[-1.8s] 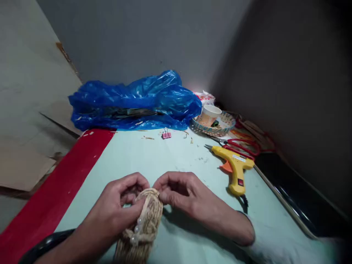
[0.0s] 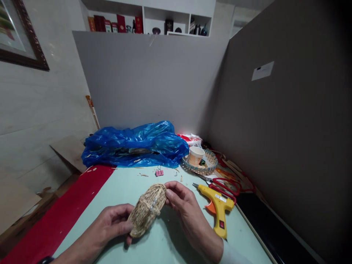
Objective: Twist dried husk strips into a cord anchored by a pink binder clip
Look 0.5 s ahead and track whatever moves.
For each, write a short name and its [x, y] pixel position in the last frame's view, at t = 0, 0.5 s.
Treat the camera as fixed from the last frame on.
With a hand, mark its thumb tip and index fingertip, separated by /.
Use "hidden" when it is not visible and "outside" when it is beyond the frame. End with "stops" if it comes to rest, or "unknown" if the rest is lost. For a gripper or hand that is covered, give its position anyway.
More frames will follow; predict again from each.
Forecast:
small woven husk sandal: [147, 210] [113, 181]
left hand: [138, 221]/[141, 222] [104, 181]/[109, 180]
right hand: [165, 190]/[164, 189] [158, 196]/[157, 198]

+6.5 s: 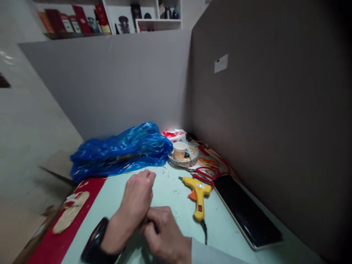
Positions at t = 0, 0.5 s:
left hand: [145, 182]/[155, 180] [159, 186]/[161, 185]
right hand: [148, 228]/[141, 238] [142, 250]/[127, 215]

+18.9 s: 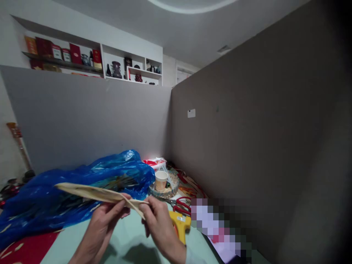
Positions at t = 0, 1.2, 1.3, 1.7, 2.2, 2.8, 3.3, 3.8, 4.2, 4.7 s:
dried husk strip: [102, 194] [130, 187] [128, 190] [97, 251] [130, 255] [128, 247] [128, 247] [137, 261] outside outside
right hand: [140, 202]/[140, 214] [149, 203]/[145, 211] [149, 202]/[146, 212] [138, 220]/[140, 221] [130, 230]/[130, 236] [134, 234]/[131, 238] [133, 236]/[129, 236] [134, 232]/[133, 235] [125, 234]/[127, 238] [115, 253]/[114, 257]

